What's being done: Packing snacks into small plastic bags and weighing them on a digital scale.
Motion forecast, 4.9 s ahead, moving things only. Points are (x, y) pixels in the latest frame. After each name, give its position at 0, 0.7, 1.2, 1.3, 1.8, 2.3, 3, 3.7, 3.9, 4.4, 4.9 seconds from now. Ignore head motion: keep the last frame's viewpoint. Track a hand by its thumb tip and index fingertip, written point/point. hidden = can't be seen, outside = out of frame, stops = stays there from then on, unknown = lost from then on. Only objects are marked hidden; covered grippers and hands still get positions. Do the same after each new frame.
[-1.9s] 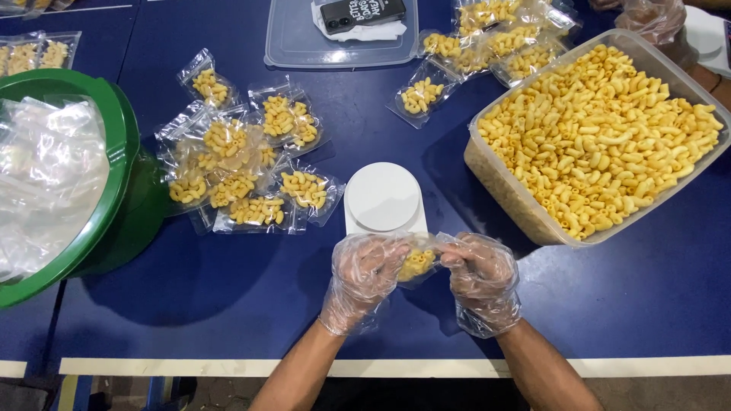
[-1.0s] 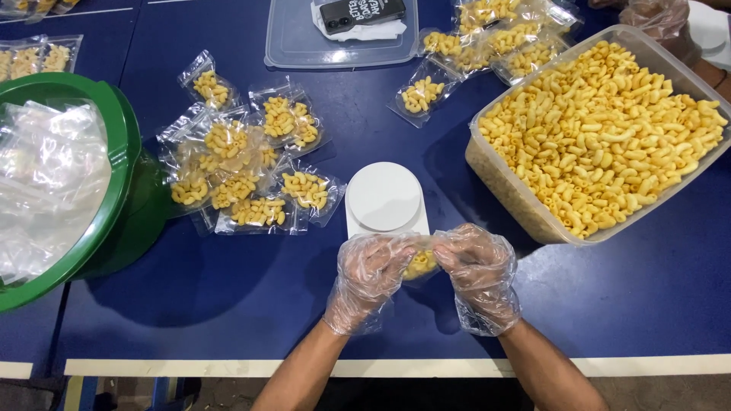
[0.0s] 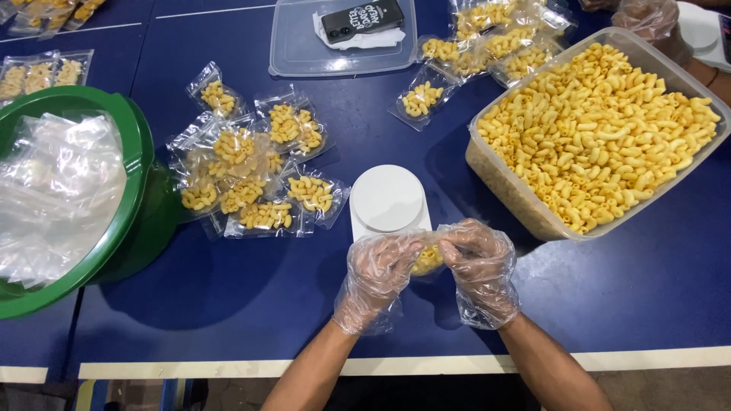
small clear bag filled with yellow snacks: (427, 258) (423, 263) (421, 252) (420, 253) (417, 256) (421, 263) (462, 249) (292, 177) (300, 172) (361, 123) (361, 123)
left hand: (409, 241)/(426, 233) (412, 245)/(424, 236) (417, 239)/(417, 235) (413, 237)/(415, 233) (420, 240)/(416, 234) (424, 249)/(429, 243) (451, 260)/(442, 259) (312, 185)/(322, 191) (313, 188)/(320, 188) (320, 207)/(305, 177) (353, 225)/(306, 193)
right hand: (434, 241)/(443, 240) (437, 235)/(441, 235) (443, 234)/(448, 235) (440, 236)/(446, 235) (443, 241)/(452, 243) (441, 239)/(449, 239) (505, 201)/(497, 204) (482, 224)/(468, 197) (460, 231)/(451, 206) (394, 294)/(411, 237) (392, 295)/(381, 295)

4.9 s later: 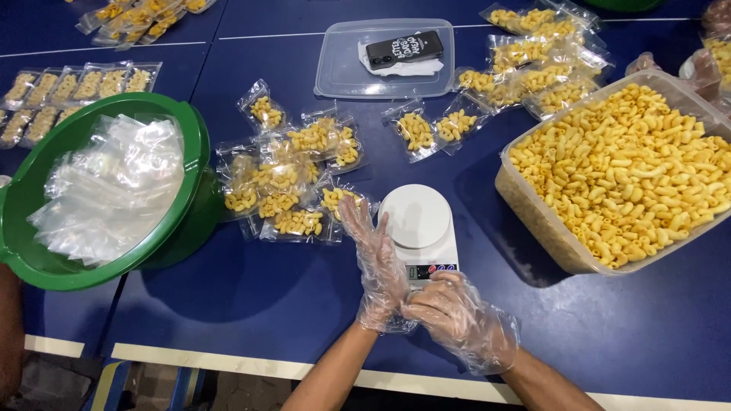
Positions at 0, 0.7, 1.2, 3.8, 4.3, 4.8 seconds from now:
left hand: (383, 235)/(341, 202) (437, 276)/(409, 218) (507, 303)/(495, 296) (324, 352)/(335, 343) (327, 345)/(332, 333) (204, 259)/(200, 247)
right hand: (413, 309)/(402, 308) (435, 282)/(432, 269) (455, 239)/(473, 201) unknown

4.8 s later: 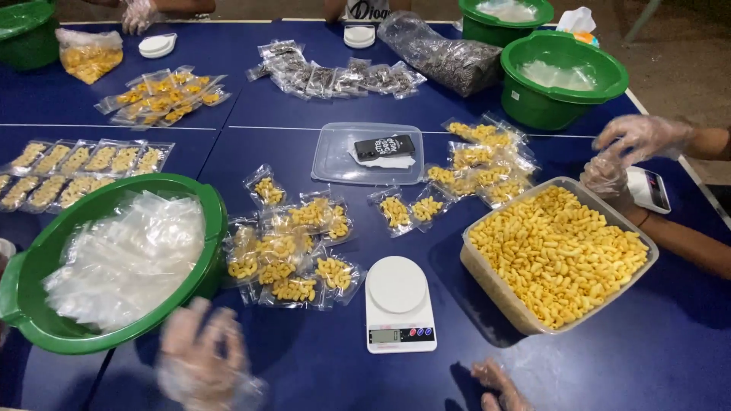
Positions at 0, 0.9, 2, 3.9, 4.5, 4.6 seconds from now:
small clear plastic zip bag: hidden hidden (105, 245) (237, 164) (434, 241) (451, 257)
left hand: (228, 321)/(226, 310) (7, 247)/(36, 238) (66, 272)/(67, 269) (193, 189)/(178, 180) (435, 240)/(435, 208) (422, 258)/(432, 204)
right hand: (485, 393)/(490, 358) (476, 399)/(471, 372) (477, 388)/(470, 365) (463, 364)/(454, 334) (421, 283)/(447, 219) (422, 279)/(450, 217)

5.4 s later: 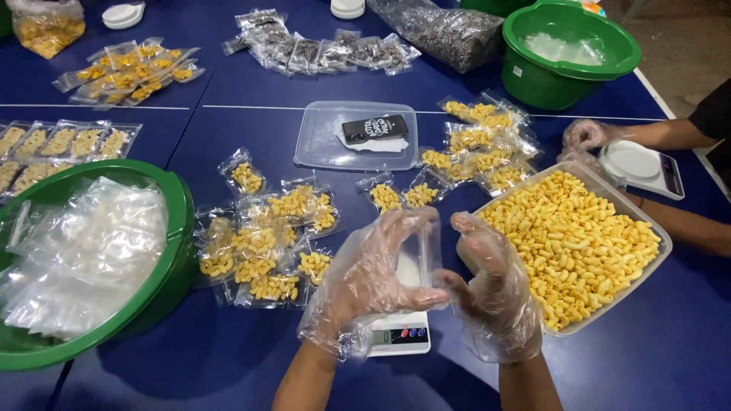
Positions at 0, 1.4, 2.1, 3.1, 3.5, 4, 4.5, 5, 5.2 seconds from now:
small clear plastic zip bag: (420, 253) (436, 276) (446, 292) (443, 300) (402, 261) (426, 267) (421, 264) (438, 288) (437, 290)
left hand: (451, 298)/(436, 212) (458, 326)/(458, 238) (476, 338)/(458, 258) (480, 347)/(452, 280) (426, 248)/(428, 248) (442, 258)/(433, 237) (453, 275)/(401, 219) (414, 249)/(412, 245) (430, 268)/(426, 239)
right hand: (434, 280)/(445, 248) (449, 267)/(453, 250) (447, 295)/(455, 283) (449, 329)/(446, 312) (444, 317)/(443, 280) (439, 278)/(449, 268) (433, 284)/(440, 269) (453, 312)/(444, 287) (464, 314)/(449, 289)

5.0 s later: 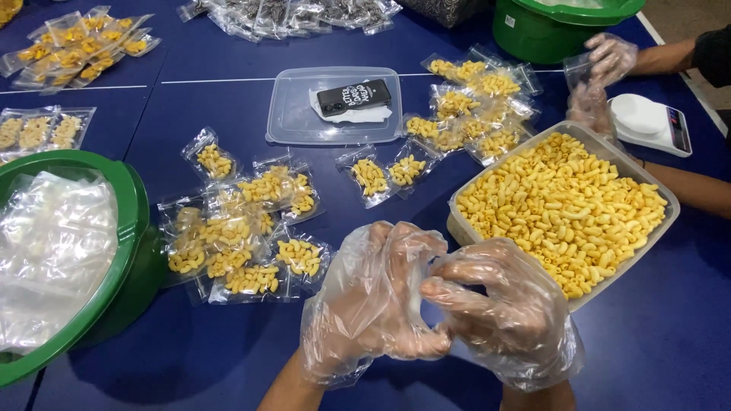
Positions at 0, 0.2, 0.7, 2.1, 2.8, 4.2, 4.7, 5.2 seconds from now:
small clear plastic zip bag: (420, 285) (420, 286) (404, 264) (312, 212) (315, 214) (342, 209) (343, 211) (352, 186)
left hand: (393, 239)/(389, 237) (413, 259)/(405, 227) (444, 264)/(442, 237) (282, 223)/(318, 192) (290, 225)/(328, 188) (363, 216)/(387, 201) (365, 211)/(384, 205) (363, 169)/(376, 175)
right hand: (437, 314)/(426, 286) (450, 318)/(432, 288) (441, 311)/(410, 259) (420, 273)/(384, 258) (405, 279)/(379, 258) (439, 296)/(445, 291) (417, 285)/(426, 304) (514, 234)/(521, 199)

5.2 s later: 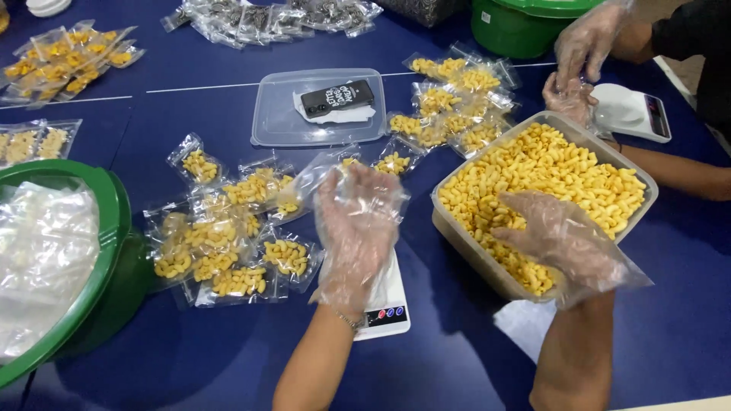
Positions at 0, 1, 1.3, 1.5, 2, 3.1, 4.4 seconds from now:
small clear plastic zip bag: (326, 183) (424, 176) (429, 183) (423, 183) (426, 188) (425, 189) (412, 196)
handful of yellow macaroni snacks: hidden hidden (520, 220) (530, 217) (538, 231) (485, 235) (419, 200)
left hand: (336, 166)/(349, 171) (434, 162)/(454, 160) (435, 168)/(460, 170) (409, 169)/(443, 169) (420, 171)/(451, 173) (381, 202)/(447, 161) (376, 203)/(439, 160)
right hand: (492, 225)/(498, 191) (498, 220)/(495, 206) (516, 216)/(514, 215) (529, 220)/(527, 207) (524, 220)/(515, 209) (496, 249)/(496, 225) (455, 214)/(457, 208)

